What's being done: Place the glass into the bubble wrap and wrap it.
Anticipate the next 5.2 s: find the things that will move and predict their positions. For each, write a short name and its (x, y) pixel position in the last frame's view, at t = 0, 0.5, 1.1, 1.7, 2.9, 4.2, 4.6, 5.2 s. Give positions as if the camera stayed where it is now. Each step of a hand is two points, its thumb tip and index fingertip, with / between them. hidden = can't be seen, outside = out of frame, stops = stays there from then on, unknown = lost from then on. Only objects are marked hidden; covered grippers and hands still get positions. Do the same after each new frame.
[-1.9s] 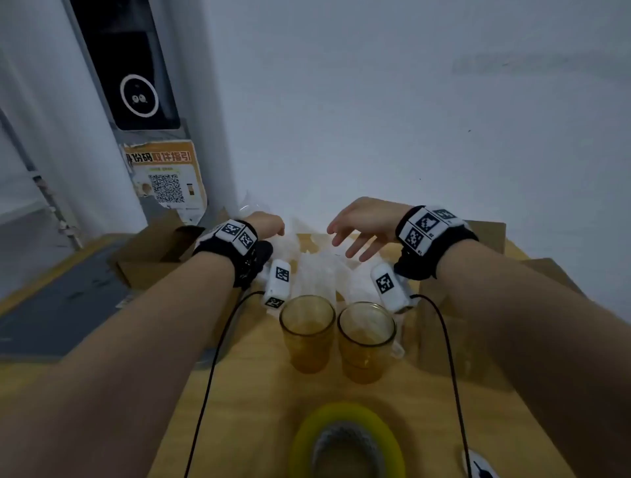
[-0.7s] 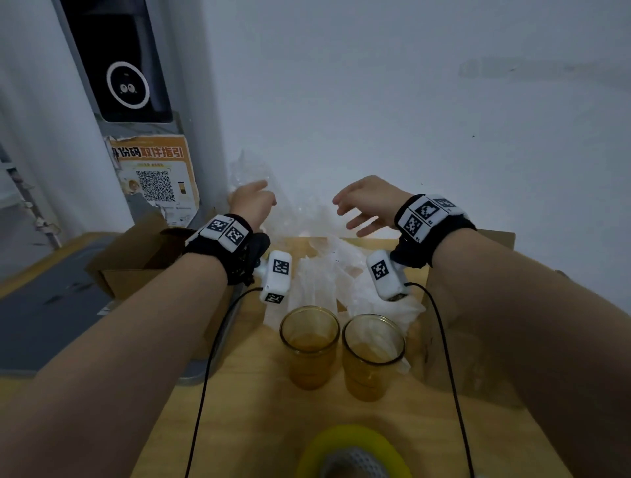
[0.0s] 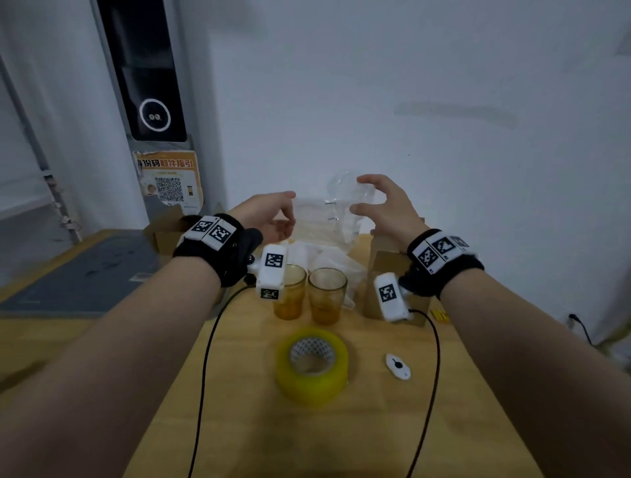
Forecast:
clear inflatable bubble wrap sleeve: (325, 212) (318, 240) (292, 243) (285, 235) (320, 282) (329, 314) (323, 306) (336, 307)
amber drinking glass: (326, 295) (326, 295) (326, 295) (325, 295) (337, 189) (328, 276) (317, 264) (334, 291)
left hand: (289, 221)/(298, 199) (310, 263)/(291, 212) (291, 251)/(259, 209) (287, 245)/(246, 216) (320, 299)/(278, 255) (330, 308)/(287, 276) (338, 299)/(298, 279) (351, 306)/(318, 279)
right hand: (351, 206)/(356, 182) (341, 201)/(347, 195) (340, 198)/(328, 195) (331, 304)/(337, 300) (362, 177)/(363, 179) (324, 277)/(341, 283) (325, 252)/(322, 260) (335, 265)/(346, 275)

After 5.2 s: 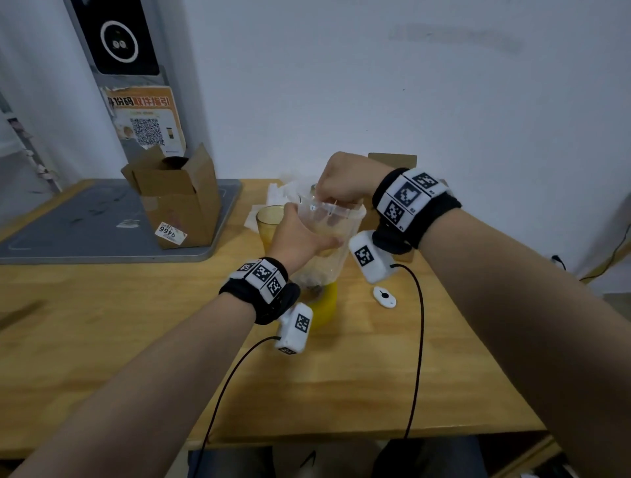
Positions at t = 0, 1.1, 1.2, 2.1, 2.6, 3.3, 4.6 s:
clear inflatable bubble wrap sleeve: (324, 241) (317, 245) (317, 245) (296, 208) (304, 187) (305, 186) (315, 185)
amber drinking glass: (322, 227) (313, 232) (313, 233) (296, 205) (305, 187) (304, 195) (315, 195)
left hand: (339, 240)/(307, 215) (330, 238)/(293, 216) (330, 236)/(292, 216) (316, 203)/(273, 182) (285, 181)/(283, 184) (290, 190)/(276, 191) (297, 190)/(295, 192)
right hand: (322, 198)/(333, 207) (311, 212)/(313, 218) (309, 213)/(315, 216) (324, 169)/(349, 184) (329, 181)/(334, 183) (338, 190)/(334, 185) (351, 180)/(346, 181)

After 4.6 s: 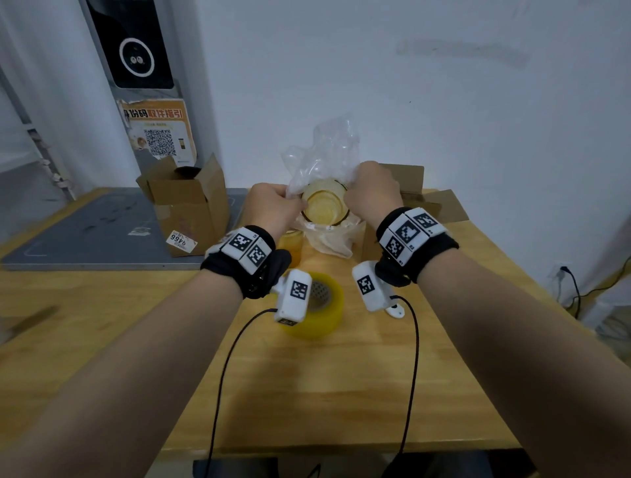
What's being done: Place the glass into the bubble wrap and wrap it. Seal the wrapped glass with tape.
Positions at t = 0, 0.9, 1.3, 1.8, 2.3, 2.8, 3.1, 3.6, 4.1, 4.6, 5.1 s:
clear inflatable bubble wrap sleeve: (325, 195) (334, 238) (328, 258) (324, 260) (325, 260) (328, 264) (330, 267) (331, 271) (313, 252) (258, 257) (304, 264)
amber drinking glass: (324, 205) (334, 248) (327, 266) (324, 268) (325, 268) (328, 270) (330, 273) (331, 276) (313, 260) (258, 265) (304, 266)
yellow tape roll: (315, 304) (315, 304) (315, 304) (315, 304) (315, 304) (315, 304) (315, 304) (315, 304) (315, 304) (308, 313) (381, 245)
left hand: (307, 200)/(305, 202) (334, 240)/(330, 200) (333, 245)/(312, 204) (331, 245)/(308, 211) (319, 222)/(308, 207) (316, 206)/(314, 210) (325, 198)/(321, 214) (320, 242)/(313, 252) (285, 226)/(278, 226) (239, 231)/(235, 226) (299, 254)/(279, 235)
right hand: (360, 191)/(355, 192) (355, 158)/(366, 151) (329, 198)/(335, 181) (311, 180)/(318, 213) (326, 206)/(336, 200) (333, 215)/(343, 217) (331, 216)/(343, 230) (327, 218)/(347, 213) (350, 189)/(350, 198) (323, 304)/(335, 295) (390, 249)/(396, 243)

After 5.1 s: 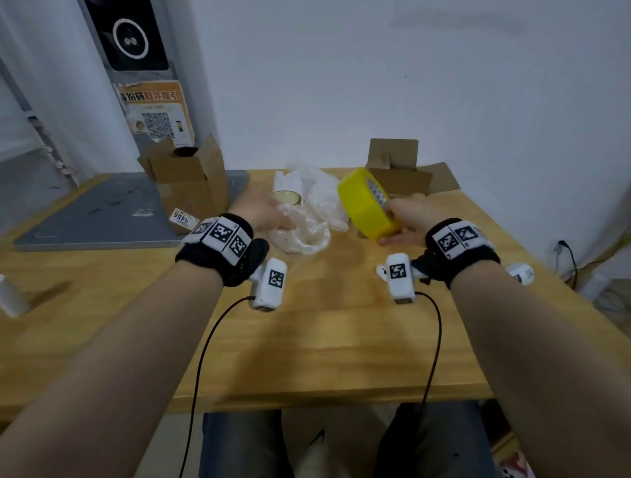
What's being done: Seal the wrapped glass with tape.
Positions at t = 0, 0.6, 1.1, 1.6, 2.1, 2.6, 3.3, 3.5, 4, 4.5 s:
clear inflatable bubble wrap sleeve: (299, 230) (338, 275) (382, 239) stops
amber drinking glass: (299, 232) (338, 275) (382, 239) stops
yellow tape roll: (368, 204) (402, 190) (383, 172) (430, 166) (431, 178) (439, 170) (453, 210) (460, 226) (444, 232) (433, 237)
left hand: (295, 223)/(276, 207) (377, 265)/(369, 245) (358, 218)/(358, 187) (406, 195)/(389, 173) (389, 176)/(388, 184) (386, 158)/(385, 181) (370, 144)/(371, 152) (365, 170)/(363, 178) (343, 207)/(324, 211) (340, 221)/(314, 212)
right hand: (381, 217)/(388, 212) (395, 205)/(380, 209) (370, 187)/(358, 192) (386, 183)/(387, 182) (432, 196)/(439, 167) (435, 192)/(442, 170) (460, 213)/(462, 183) (474, 223)/(465, 198) (454, 223)/(440, 196) (441, 225)/(424, 202)

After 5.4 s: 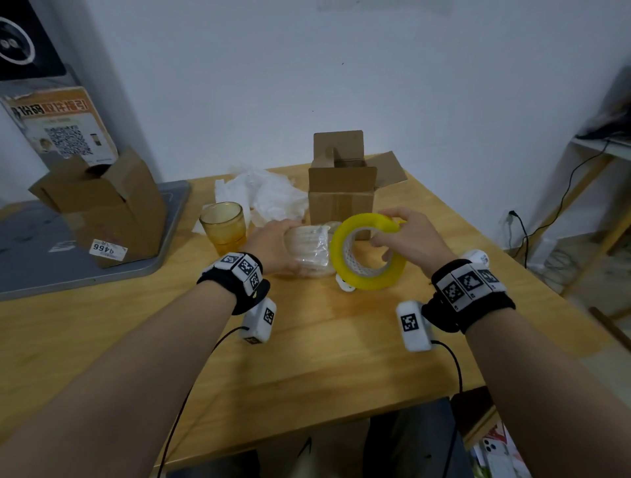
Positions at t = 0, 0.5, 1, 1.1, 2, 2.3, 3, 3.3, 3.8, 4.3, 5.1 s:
clear inflatable bubble wrap sleeve: (306, 250) (261, 254) (196, 255) (196, 256) (206, 255) (199, 256) (205, 254) (202, 256) (190, 256) (238, 229) (257, 225)
amber drinking glass: (306, 250) (262, 254) (201, 254) (202, 255) (213, 260) (207, 261) (212, 261) (211, 261) (201, 261) (251, 235) (269, 233)
yellow tape roll: (368, 251) (321, 206) (239, 183) (236, 181) (278, 235) (272, 238) (282, 264) (281, 267) (270, 281) (300, 295) (299, 294)
left hand: (310, 276)/(301, 227) (282, 260)/(255, 233) (255, 256)/(217, 222) (257, 252)/(219, 219) (251, 241)/(220, 223) (242, 244)/(224, 227) (243, 248)/(228, 227) (241, 246)/(227, 229) (229, 247)/(216, 229) (263, 244)/(260, 224) (292, 250)/(293, 269)
right hand: (368, 241)/(375, 217) (323, 179)/(340, 151) (234, 182)/(240, 188) (228, 180)/(235, 187) (262, 220)/(268, 230) (260, 227)/(261, 232) (253, 251)/(266, 255) (247, 254)/(265, 256) (250, 296)/(239, 273) (272, 221)/(281, 176) (269, 231)/(287, 203)

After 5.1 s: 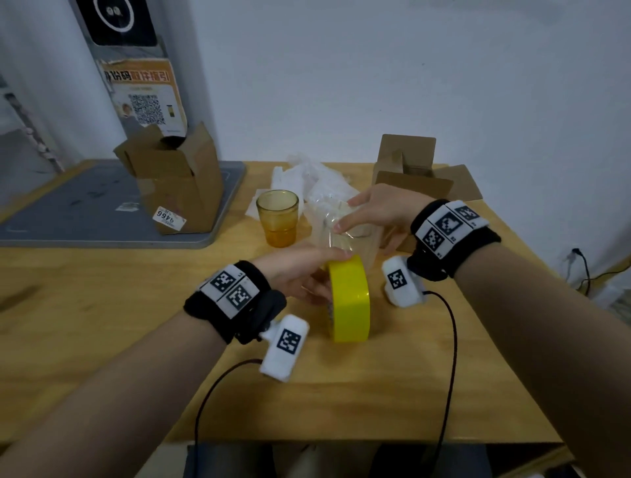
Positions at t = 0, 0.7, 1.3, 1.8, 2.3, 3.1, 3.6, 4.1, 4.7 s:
clear inflatable bubble wrap sleeve: (347, 229) (335, 254) (344, 248) stops
amber drinking glass: (347, 237) (336, 257) (345, 251) stops
yellow tape roll: (348, 299) (305, 309) (311, 295) (310, 295) (311, 297) (311, 296) (306, 304) (311, 298) (317, 290)
small white oval cutter: (396, 297) (396, 297) (396, 297) (380, 255) (345, 225) (337, 237) (349, 243) (365, 301) (366, 296)
left hand: (353, 254)/(348, 272) (330, 258)/(316, 274) (326, 251)/(331, 279) (327, 250)/(329, 275) (332, 254)/(335, 262) (335, 253)/(330, 259) (332, 259)/(327, 264) (321, 252)/(327, 251) (317, 243)/(311, 226)
right hand: (332, 230)/(350, 203) (318, 230)/(354, 205) (388, 251)/(400, 268) (375, 259)/(371, 261) (336, 226)/(333, 221) (339, 234)/(352, 232) (349, 248)/(365, 250) (350, 282)/(380, 301) (323, 244)/(328, 249)

